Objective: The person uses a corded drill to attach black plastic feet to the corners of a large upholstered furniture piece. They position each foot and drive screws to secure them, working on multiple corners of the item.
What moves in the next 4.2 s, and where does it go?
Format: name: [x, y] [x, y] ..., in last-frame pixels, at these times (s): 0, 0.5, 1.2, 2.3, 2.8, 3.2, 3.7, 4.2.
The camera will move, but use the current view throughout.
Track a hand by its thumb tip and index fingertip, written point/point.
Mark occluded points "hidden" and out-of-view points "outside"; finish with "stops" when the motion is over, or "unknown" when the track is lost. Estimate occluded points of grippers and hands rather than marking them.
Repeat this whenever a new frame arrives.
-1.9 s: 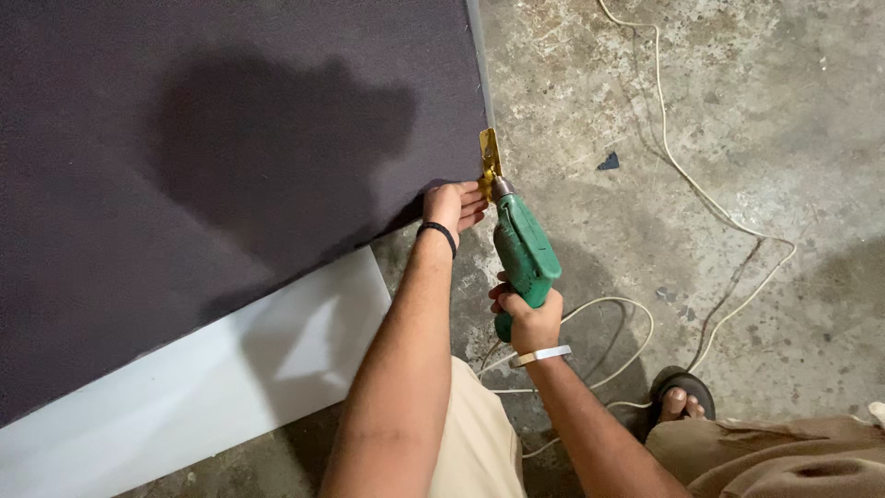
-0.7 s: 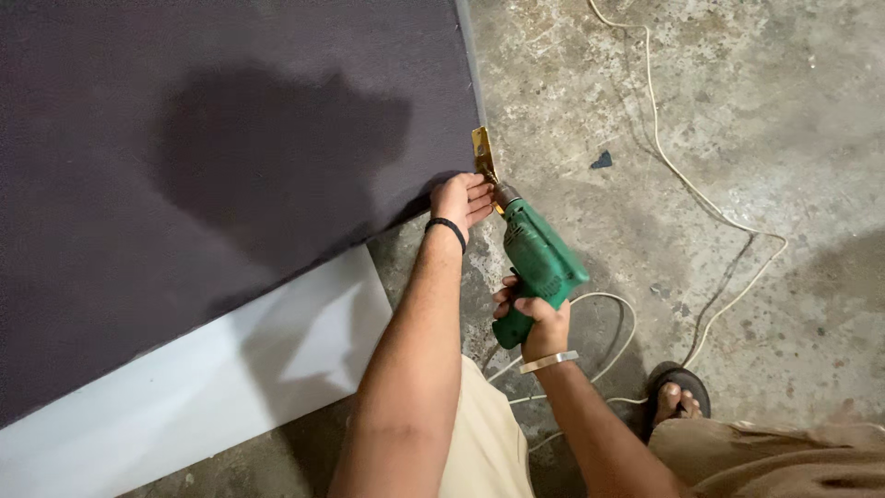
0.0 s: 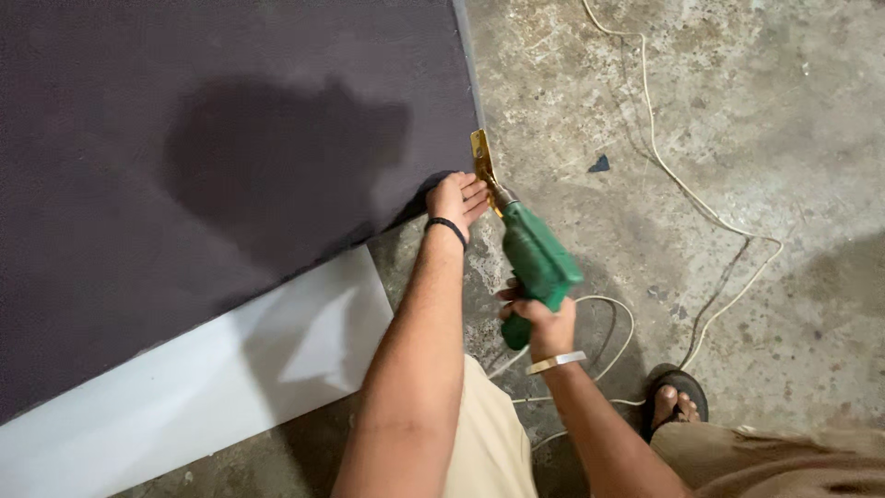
green corded drill: [536, 256] [573, 276] [571, 276] [523, 269] stops
gold metal furniture leg: [483, 163] [474, 161] [495, 181] stops
left hand: [461, 173]/[476, 174] [463, 160]/[481, 163] [515, 273]/[512, 290] [504, 218]/[509, 228] [505, 217]/[510, 221] [503, 215]/[503, 223] [501, 217]/[500, 222] [507, 216]/[509, 218]
right hand: [522, 304]/[518, 279] [595, 326]/[556, 311] [605, 320]/[563, 317] [506, 308]/[507, 303] [507, 305]/[505, 301] stops

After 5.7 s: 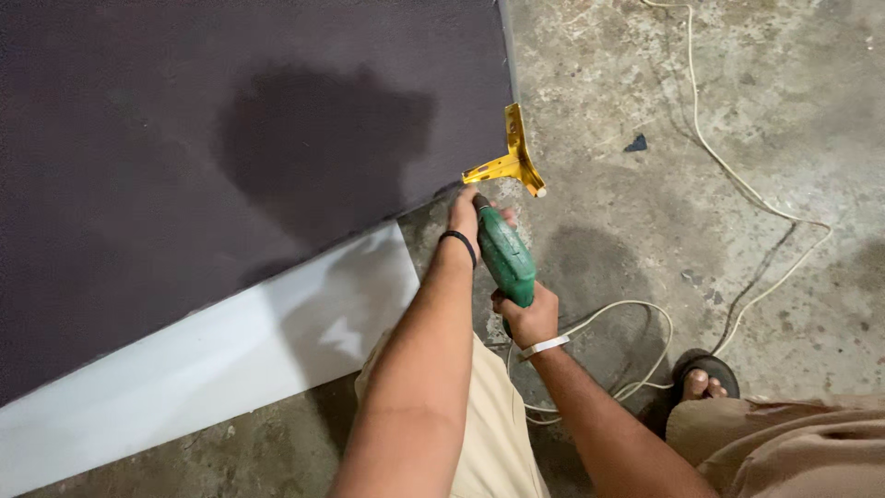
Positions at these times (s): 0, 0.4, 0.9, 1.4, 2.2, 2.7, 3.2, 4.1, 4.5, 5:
left hand: [476, 190]/[487, 202] [500, 194]/[501, 200] [499, 195]/[499, 203] [499, 199]/[500, 205] [492, 192]/[495, 196] [493, 193]/[496, 199] [492, 191]/[496, 201] [500, 194]/[500, 201] [505, 198]/[500, 202] [493, 186]/[483, 195]

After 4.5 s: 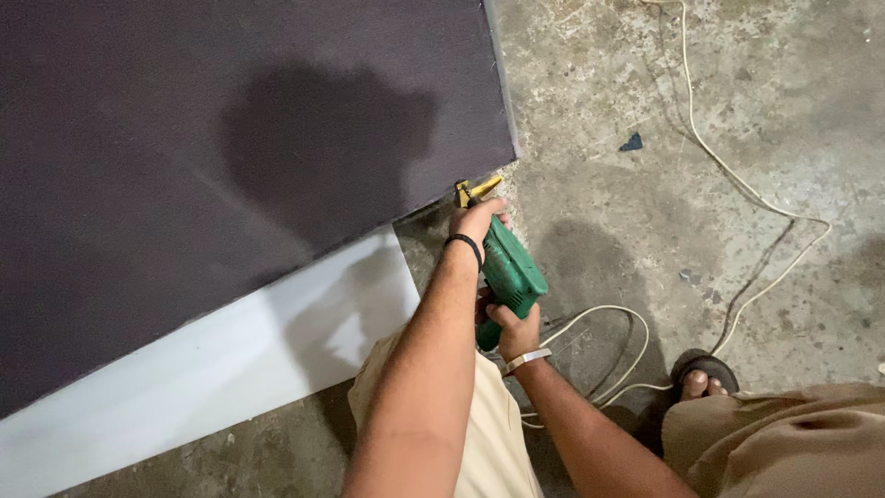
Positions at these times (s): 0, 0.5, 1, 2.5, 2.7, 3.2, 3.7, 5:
green corded drill: [510, 268] [511, 266] [548, 272] outside outside outside outside outside
gold metal furniture leg: [473, 191] [473, 191] [464, 171] hidden hidden hidden hidden [522, 313]
left hand: [503, 200]/[497, 204] [490, 187]/[480, 196] [463, 184]/[448, 173] outside outside [564, 8]/outside outside outside
right hand: [492, 308]/[488, 294] [493, 308]/[486, 287] [533, 316]/[525, 295] outside outside outside outside outside

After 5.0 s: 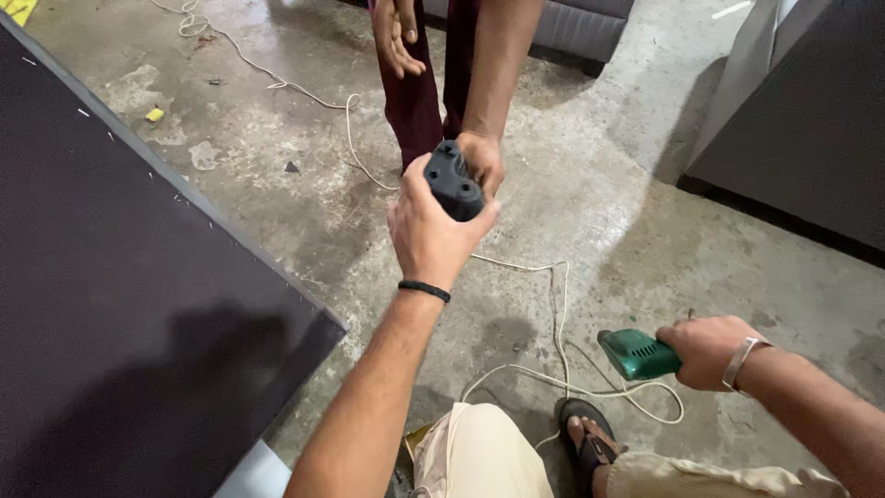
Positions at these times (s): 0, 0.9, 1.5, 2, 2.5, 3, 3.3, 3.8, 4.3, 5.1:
green corded drill: [637, 354] [598, 392] [598, 392] [594, 392] [588, 389] [585, 389] [586, 391] [581, 392] [568, 398] [588, 395]
black plastic corner foot: [452, 181] [396, 404] [377, 406] [385, 375] [385, 375] [385, 375] [385, 375] [396, 339] [398, 327] [398, 327]
long black screw: hidden [440, 313] [440, 313] [440, 313] [440, 313] [440, 313] [440, 313] [440, 313] [426, 339] [395, 395]
left hand: [495, 204]/[427, 151] [389, 426]/[381, 388] [358, 403]/[354, 386] [354, 383]/[351, 384] [376, 354]/[371, 353] [388, 368]/[384, 365] [381, 361]/[376, 360] [396, 369]/[390, 348] [430, 319]/[427, 322] [391, 390]/[388, 383]
right hand: [690, 368]/[672, 355] [641, 401]/[632, 391] [633, 404]/[627, 390] [631, 406]/[626, 395] [625, 402]/[624, 393] [622, 402]/[620, 392] [623, 402]/[623, 396] [613, 404]/[614, 398] [605, 407]/[599, 399] [623, 405]/[623, 399]

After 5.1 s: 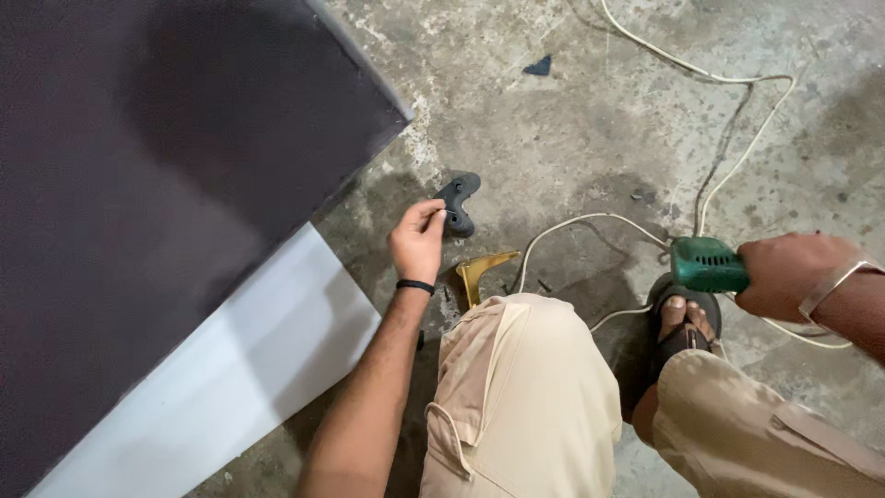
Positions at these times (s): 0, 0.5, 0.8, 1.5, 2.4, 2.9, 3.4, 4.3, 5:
green corded drill: [705, 264] [702, 261] [700, 257] [701, 258] [713, 247] [710, 238] [693, 204] [527, 193] [527, 193]
black plastic corner foot: [458, 201] [458, 201] [458, 201] [458, 201] [458, 201] [477, 192] [470, 204] [355, 209] [348, 118]
long black screw: [448, 210] [455, 215] [460, 214] [461, 225] [471, 212] hidden hidden hidden hidden
left hand: [443, 210]/[439, 201] [452, 217]/[451, 211] [455, 217]/[457, 210] [464, 220]/[458, 216] [470, 215]/[464, 212] [475, 219]/[472, 210] [469, 222]/[451, 205] [420, 198]/[416, 169] [412, 186]/[395, 146]
right hand: [755, 297]/[757, 282] [750, 293]/[752, 277] [748, 285]/[752, 271] [749, 285]/[752, 268] [757, 274]/[762, 259] [758, 267]/[765, 249] [744, 236]/[747, 223] [421, 218]/[415, 168] [420, 150]/[422, 97]

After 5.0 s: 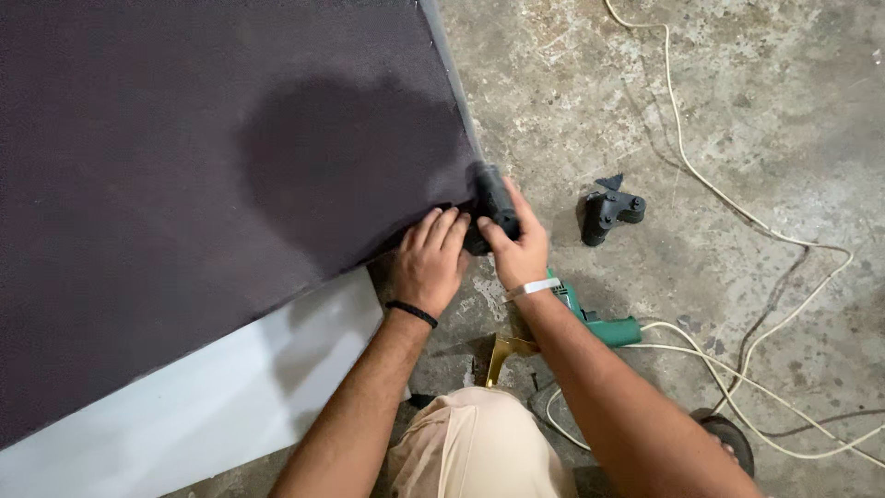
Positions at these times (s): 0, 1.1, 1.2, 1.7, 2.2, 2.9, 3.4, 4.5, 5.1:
green corded drill: [578, 313] [578, 313] [578, 313] [578, 313] [578, 313] [578, 313] [578, 313] [551, 322] [560, 339]
black plastic corner foot: [488, 208] [489, 200] [483, 197] [483, 195] [481, 192] [483, 193] [484, 194] [469, 191] [471, 189]
left hand: [463, 250]/[465, 212] [461, 216]/[460, 208] [461, 215]/[460, 208] [457, 211]/[460, 201] [457, 206]/[461, 194] [457, 207]/[459, 198] [469, 230]/[463, 205] [446, 197]/[445, 194] [453, 210]/[447, 194]
right hand: [485, 223]/[505, 181] [482, 213]/[506, 178] [482, 214]/[505, 179] [479, 208]/[504, 171] [479, 206]/[502, 168] [477, 208]/[501, 169] [472, 218]/[501, 170] [550, 369]/[565, 333] [550, 380]/[557, 347]

